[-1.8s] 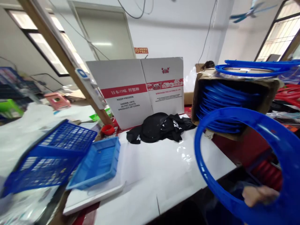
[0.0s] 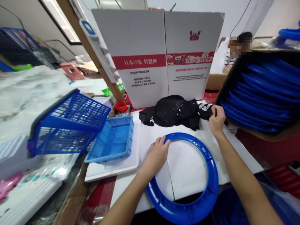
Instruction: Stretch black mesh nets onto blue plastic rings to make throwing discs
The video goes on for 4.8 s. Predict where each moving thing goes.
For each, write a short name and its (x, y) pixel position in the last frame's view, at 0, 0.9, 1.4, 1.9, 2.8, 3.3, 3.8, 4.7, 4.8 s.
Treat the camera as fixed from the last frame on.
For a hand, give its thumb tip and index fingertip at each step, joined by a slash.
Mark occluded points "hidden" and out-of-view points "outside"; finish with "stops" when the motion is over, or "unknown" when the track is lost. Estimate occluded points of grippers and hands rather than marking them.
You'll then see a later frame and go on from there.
blue plastic ring: (182, 176) (184, 175) (184, 175) (184, 175) (184, 175) (184, 175) (184, 175) (188, 174) (188, 172)
black mesh net with white logo: (202, 111) (196, 115) (196, 115) (186, 115) (181, 150) (189, 158) (150, 150) (183, 174) (185, 180)
left hand: (163, 146)/(169, 144) (201, 126)/(201, 116) (195, 116)/(194, 111) (172, 106)/(168, 101) (176, 137)/(176, 134) (188, 155)/(187, 138) (153, 125)/(157, 122) (186, 147)/(189, 152) (188, 156)/(194, 166)
right hand: (212, 107)/(208, 108) (198, 114)/(196, 115) (203, 110)/(202, 115) (211, 108)/(203, 110) (183, 135)/(180, 133) (191, 145)/(187, 132) (185, 135)/(183, 132) (193, 144)/(187, 136) (191, 141)/(184, 135)

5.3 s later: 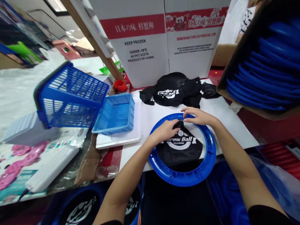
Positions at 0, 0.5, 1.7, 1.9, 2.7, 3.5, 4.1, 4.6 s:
blue plastic ring: (182, 149) (182, 148) (181, 145) (180, 145) (178, 144) stops
left hand: (181, 129)/(182, 126) (182, 125)/(182, 125) (176, 152)/(176, 148) (183, 154)/(182, 149) (175, 131)/(178, 131) (180, 140)/(180, 132) (175, 124)/(175, 121) (172, 119)/(173, 120)
right hand: (183, 121)/(182, 120) (189, 129)/(187, 128) (184, 120)/(184, 124) (184, 120)/(184, 124) (184, 120)/(173, 113) (177, 121)/(178, 123) (178, 123)/(178, 124) (178, 119)/(179, 122)

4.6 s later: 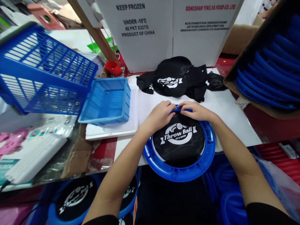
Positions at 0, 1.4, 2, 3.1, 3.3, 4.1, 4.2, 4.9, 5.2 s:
left hand: (173, 112)/(174, 112) (176, 112)/(176, 113) (176, 109)/(177, 110) (175, 109)/(177, 110) (174, 109)/(177, 110) (180, 149)/(182, 140) (174, 155)/(179, 148) (174, 149)/(175, 150) (182, 156)/(185, 156)
right hand: (180, 112)/(180, 116) (181, 113)/(181, 115) (180, 109)/(182, 111) (180, 108)/(181, 111) (180, 108)/(181, 110) (180, 108)/(180, 109) (181, 109)/(180, 109) (183, 155)/(179, 151) (187, 156)/(182, 154)

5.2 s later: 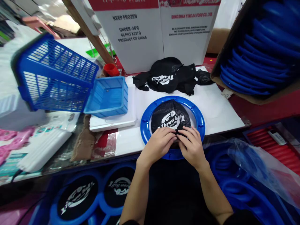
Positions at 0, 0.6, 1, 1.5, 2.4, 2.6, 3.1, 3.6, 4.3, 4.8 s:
blue plastic ring: (173, 128) (172, 118) (172, 118) (174, 119) (174, 118) (174, 118) (177, 121) (177, 135) stops
black mesh net with white logo: (171, 121) (170, 113) (169, 116) (171, 117) (171, 117) (172, 117) (174, 120) (171, 127) stops
left hand: (175, 137)/(177, 138) (174, 128)/(177, 127) (172, 136)/(175, 137) (173, 138)/(176, 140) (173, 139)/(175, 143) (173, 141)/(175, 143) (170, 125)/(167, 115) (167, 116)/(166, 114) (160, 111)/(163, 111) (161, 110)/(165, 110)
right hand: (179, 138)/(175, 136) (179, 125)/(176, 126) (183, 132)/(178, 134) (185, 137)/(177, 140) (187, 137)/(177, 143) (188, 137)/(179, 143) (169, 111)/(167, 114) (168, 113)/(169, 116) (166, 110)/(163, 108) (166, 106)/(166, 107)

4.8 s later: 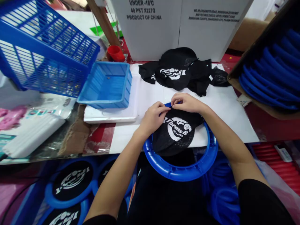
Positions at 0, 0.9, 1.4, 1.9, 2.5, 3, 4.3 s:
blue plastic ring: (180, 141) (181, 141) (180, 140) (181, 140) (179, 129) (177, 135) (179, 138)
black mesh net with white logo: (177, 129) (177, 130) (177, 129) (177, 129) (176, 124) (174, 134) (178, 138)
left hand: (166, 110)/(171, 110) (167, 111)/(172, 111) (167, 110)/(172, 110) (171, 112)/(171, 110) (161, 120)/(154, 109) (181, 131)/(177, 132) (178, 117)/(178, 111)
right hand: (173, 106)/(172, 107) (174, 105)/(174, 107) (175, 106)/(175, 108) (184, 96)/(179, 92) (193, 121)/(191, 119) (186, 113)/(185, 115) (185, 114)/(182, 117)

